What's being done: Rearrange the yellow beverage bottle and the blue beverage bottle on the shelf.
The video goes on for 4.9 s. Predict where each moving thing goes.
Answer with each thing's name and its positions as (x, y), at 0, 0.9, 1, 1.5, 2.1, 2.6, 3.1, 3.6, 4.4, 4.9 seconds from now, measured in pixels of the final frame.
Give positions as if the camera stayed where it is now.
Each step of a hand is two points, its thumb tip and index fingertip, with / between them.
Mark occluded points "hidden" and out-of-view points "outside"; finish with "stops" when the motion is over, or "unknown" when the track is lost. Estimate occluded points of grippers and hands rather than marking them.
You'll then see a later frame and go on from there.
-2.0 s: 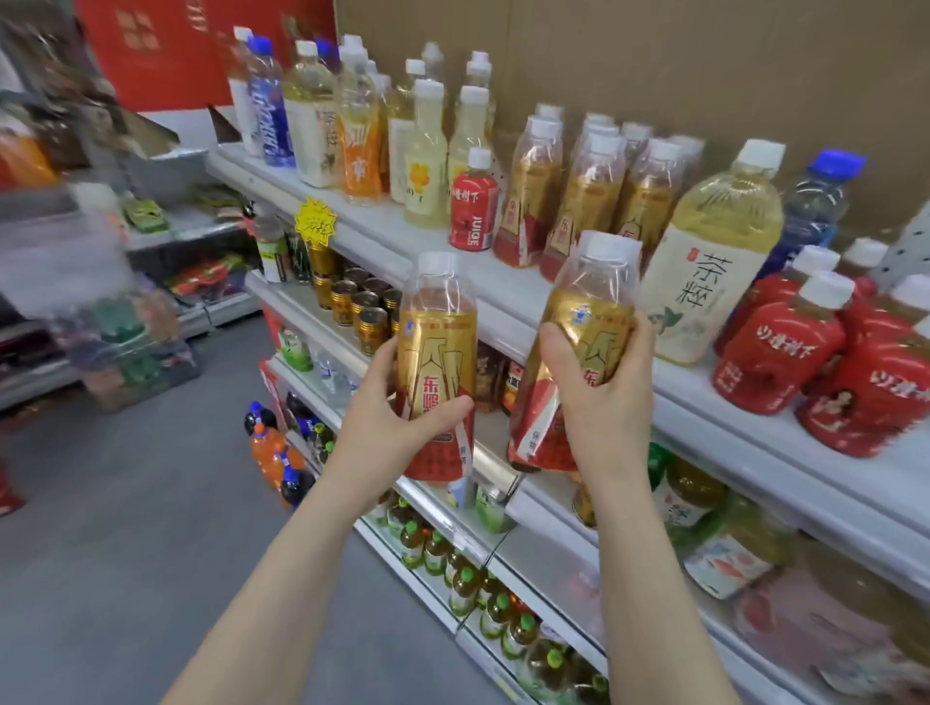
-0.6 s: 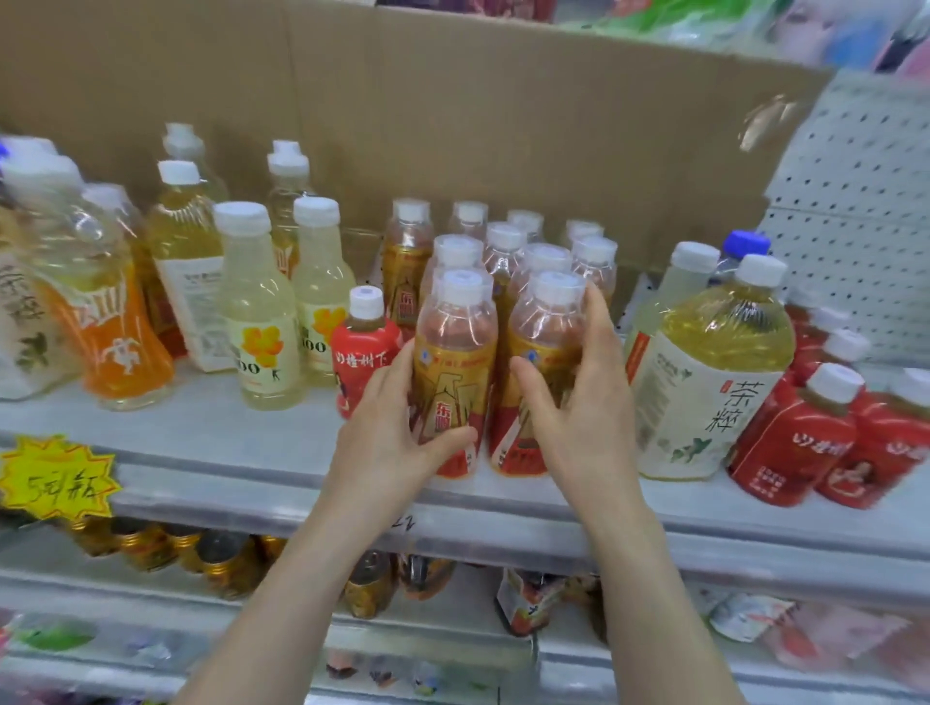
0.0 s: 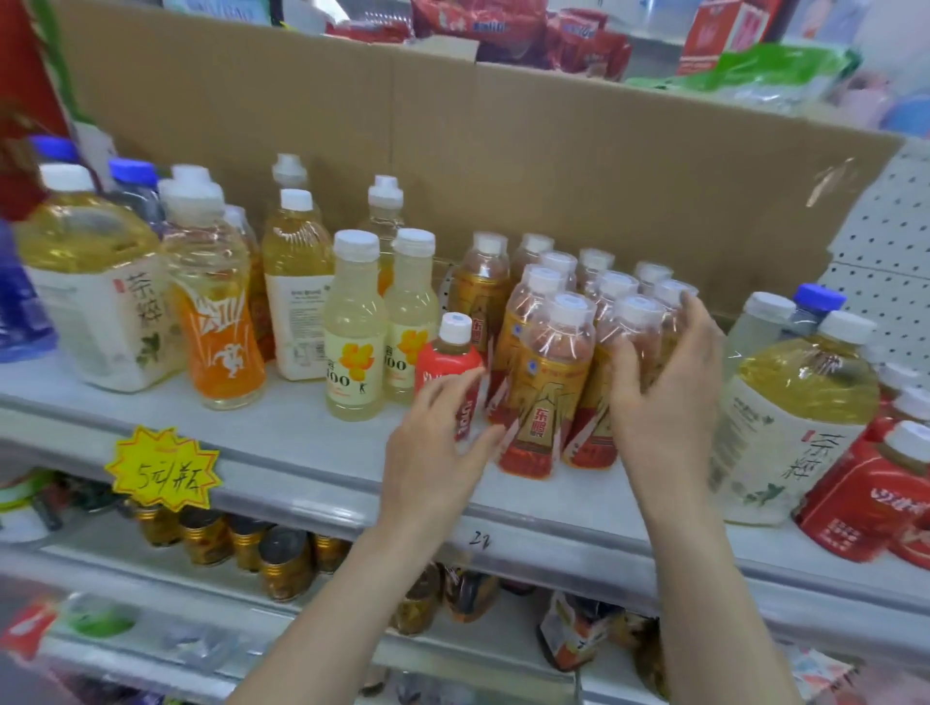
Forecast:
pale yellow C100 bottle: (355, 327) (289, 344) (280, 350) (261, 328) (609, 568) outside outside outside outside outside
pale yellow C100 bottle: (410, 317) (358, 343) (353, 352) (385, 337) (789, 637) outside outside outside outside outside
left hand: (504, 423)/(479, 357) (319, 366)/(275, 303) (311, 374)/(270, 314) (296, 384)/(270, 330) (658, 674)/(605, 555) outside outside outside outside outside
right hand: (624, 337)/(684, 293) (328, 270)/(374, 268) (323, 277)/(360, 280) (331, 352)/(392, 318) (752, 655)/(790, 608) outside outside outside outside outside

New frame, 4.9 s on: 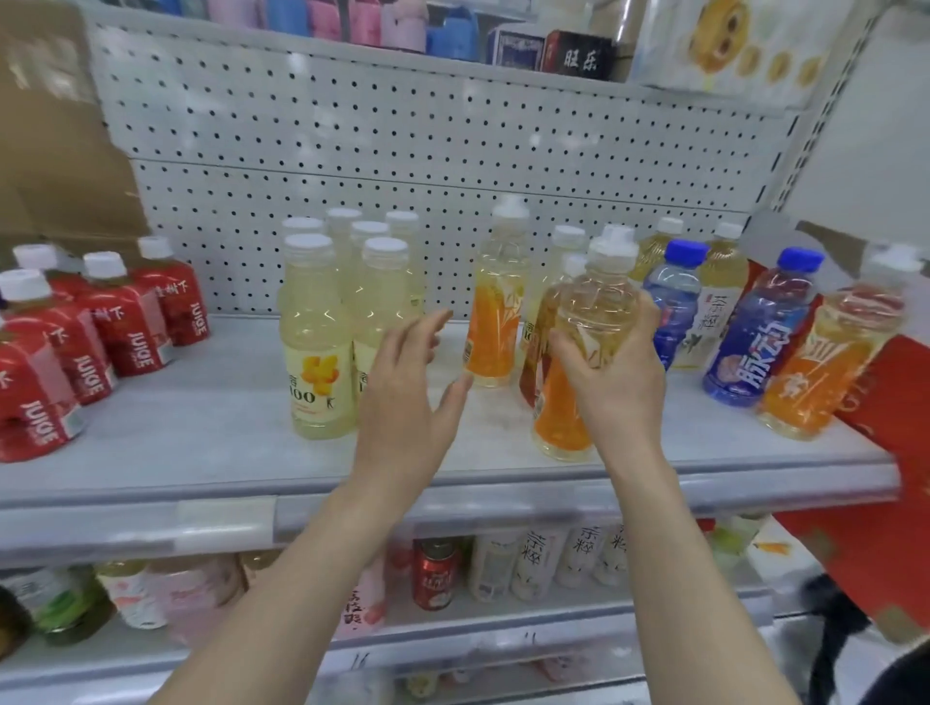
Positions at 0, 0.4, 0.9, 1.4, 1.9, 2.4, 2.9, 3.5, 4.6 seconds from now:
orange sports drink bottle: (586, 346) (594, 346) (592, 343) (531, 345) (75, 440) outside outside outside outside
orange sports drink bottle: (497, 294) (496, 292) (495, 331) (378, 350) outside hidden hidden outside hidden
left hand: (464, 374)/(441, 308) (521, 312)/(484, 290) (512, 360)/(494, 324) (395, 376)/(381, 342) outside unknown
right hand: (554, 327)/(623, 285) (564, 346)/(626, 301) (570, 360)/(616, 309) (492, 360)/(545, 309) outside/(56, 411) outside outside outside outside

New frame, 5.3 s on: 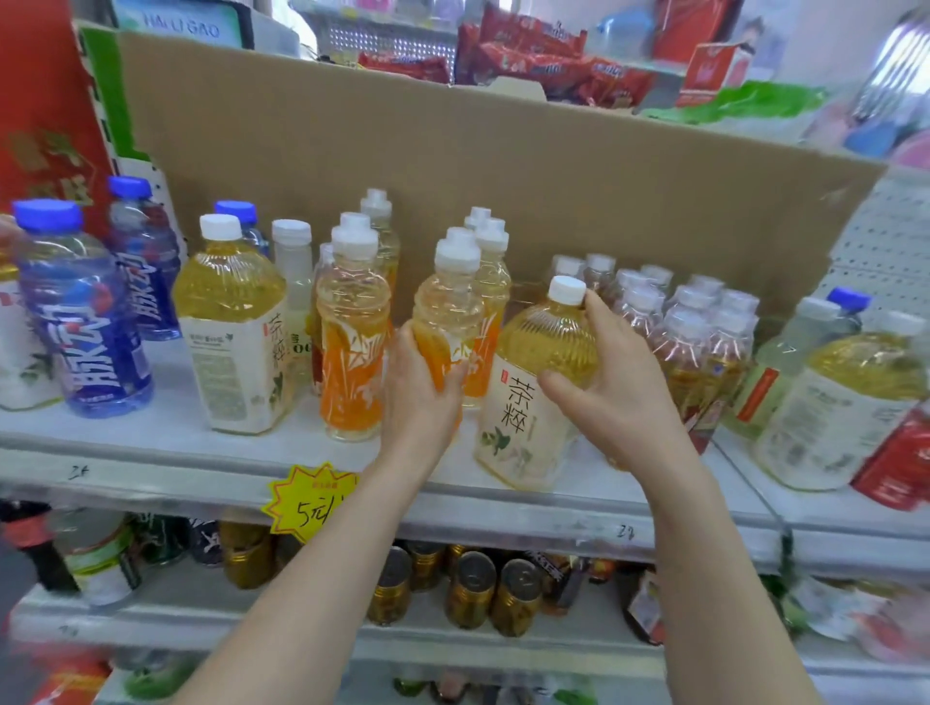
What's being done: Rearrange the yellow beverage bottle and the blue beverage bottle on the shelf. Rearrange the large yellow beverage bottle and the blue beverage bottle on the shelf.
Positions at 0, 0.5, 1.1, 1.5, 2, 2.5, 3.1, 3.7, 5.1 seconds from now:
orange sports drink bottle: (353, 331) (353, 316) (393, 319) (393, 319) (393, 319) (393, 319) hidden hidden hidden
large yellow tea bottle with white label: (538, 385) (531, 382) (513, 378) (508, 376) (611, 403) outside outside outside outside
large yellow tea bottle with white label: (234, 327) (234, 327) (234, 327) (236, 317) (372, 352) (809, 586) outside outside outside
left hand: (466, 361)/(425, 324) (373, 371)/(309, 323) (360, 374)/(322, 321) (283, 358)/(205, 327) (376, 401)/(358, 357) (831, 625)/(774, 581) outside outside outside
right hand: (543, 370)/(584, 282) (512, 353)/(574, 296) (493, 349)/(560, 304) (483, 366)/(547, 331) (609, 371)/(645, 344) outside outside outside outside

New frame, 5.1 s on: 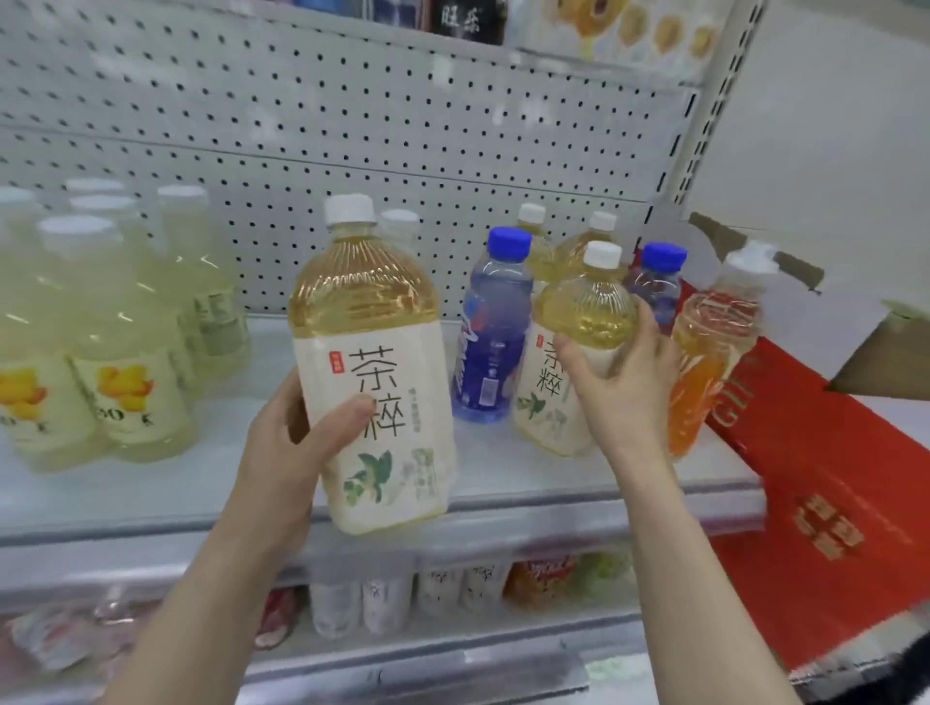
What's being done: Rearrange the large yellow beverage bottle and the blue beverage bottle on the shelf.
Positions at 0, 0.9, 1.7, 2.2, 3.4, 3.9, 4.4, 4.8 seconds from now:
large yellow tea bottle with white label: (575, 349) (592, 284) (592, 284) (592, 284) hidden hidden hidden hidden
large yellow tea bottle with white label: (373, 366) (348, 423) (534, 362) (539, 353) (539, 353) hidden hidden hidden
blue Mizone bottle: (493, 326) (469, 325) (656, 386) (666, 378) outside hidden hidden hidden
orange sports drink bottle: (712, 353) (712, 353) (712, 353) (712, 353) (335, 538) outside hidden hidden
left hand: (361, 412)/(362, 368) (341, 471)/(327, 416) (559, 401)/(506, 345) (702, 457)/(631, 360) outside/(2, 665) unknown
right hand: (555, 338)/(632, 293) (467, 264)/(503, 229) (633, 354)/(707, 274) (690, 319)/(714, 267) (277, 560)/(309, 488) unknown

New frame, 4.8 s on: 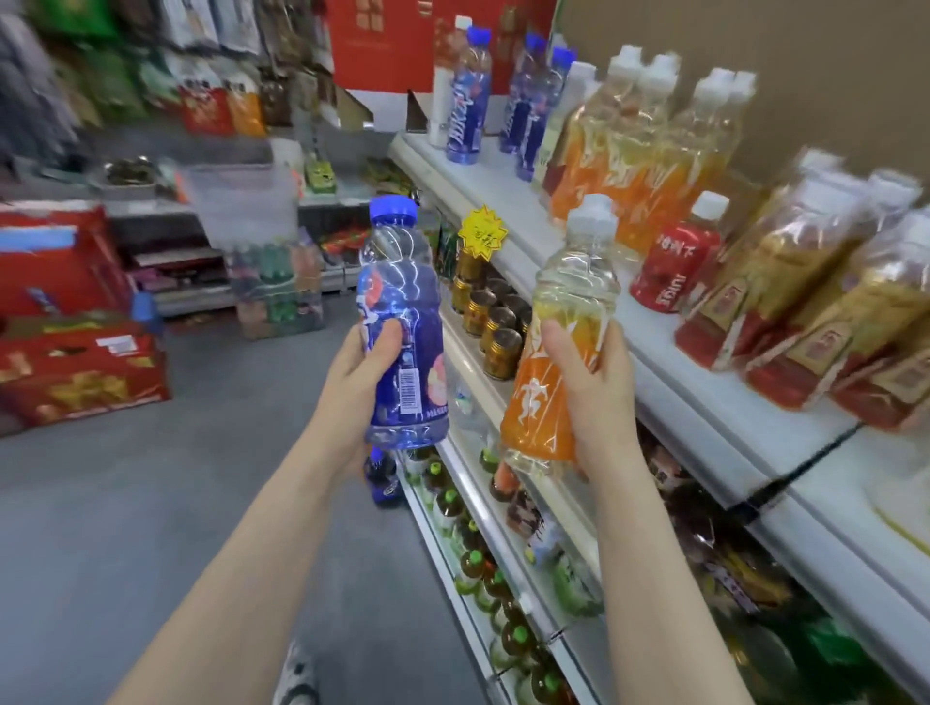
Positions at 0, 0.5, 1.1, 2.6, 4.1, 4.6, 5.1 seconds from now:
orange sports drink bottle: (625, 153) (625, 153) (625, 153) (602, 149) (603, 98) stops
blue Mizone bottle: (403, 324) (355, 160) (472, 97) (515, 88) stops
orange sports drink bottle: (561, 337) (450, 179) (514, 99) (583, 149) (576, 138) (584, 115) (584, 115)
gold and red energy drink bottle: hidden (573, 127) (573, 127) (573, 127) (509, 138) (482, 125) (486, 128)
pale yellow C100 bottle: (564, 124) (564, 124) (564, 124) (564, 124) (564, 124) (564, 124) (550, 147)
left hand: (407, 326)/(407, 324) (358, 171)/(366, 175) (475, 110)/(474, 108) (591, 158)/(608, 85) (519, 132)/(528, 81) (489, 125)/(495, 67) (492, 126)/(494, 87)
right hand: (547, 323)/(566, 305) (446, 176)/(476, 174) (516, 100)/(557, 103) (582, 160)/(636, 141) (583, 115)/(645, 100) (553, 103)/(596, 80) (534, 125)/(574, 118)

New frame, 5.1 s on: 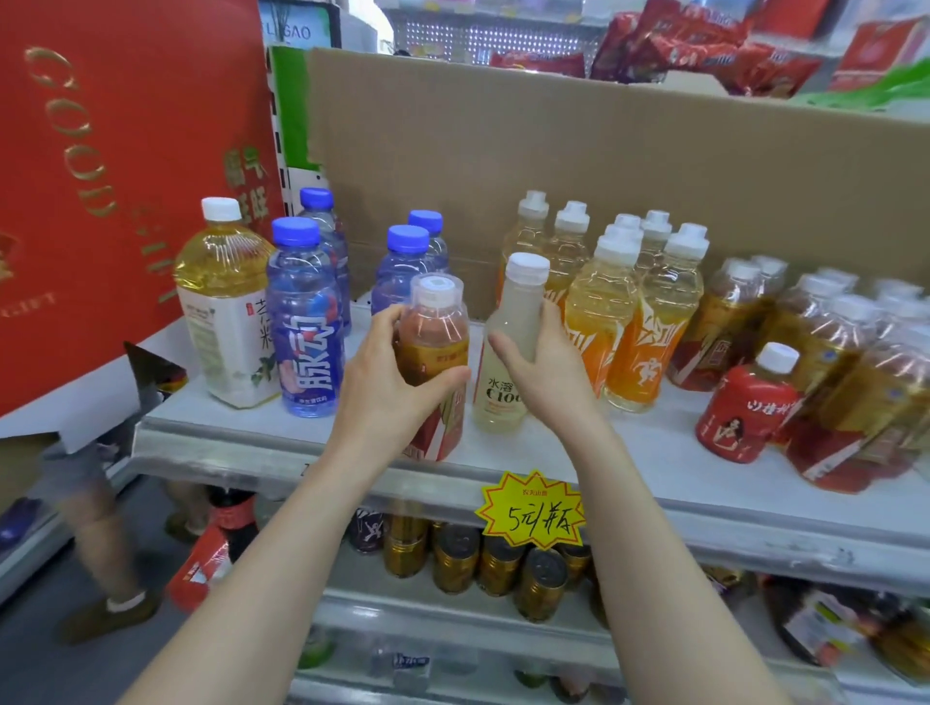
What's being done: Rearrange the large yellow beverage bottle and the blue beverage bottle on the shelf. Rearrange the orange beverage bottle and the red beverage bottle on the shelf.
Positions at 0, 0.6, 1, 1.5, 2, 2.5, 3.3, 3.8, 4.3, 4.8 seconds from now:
gold and red energy drink bottle: (432, 369) (462, 344) (689, 486) outside outside outside outside outside outside outside
pale yellow C100 bottle: (509, 345) (620, 363) (851, 509) outside outside outside outside outside stops
left hand: (466, 371)/(418, 310) (486, 366)/(437, 300) (711, 492)/(673, 430) outside outside outside outside outside outside outside
right hand: (493, 333)/(525, 301) (622, 346)/(644, 318) (877, 472)/(865, 436) outside outside outside outside outside outside outside

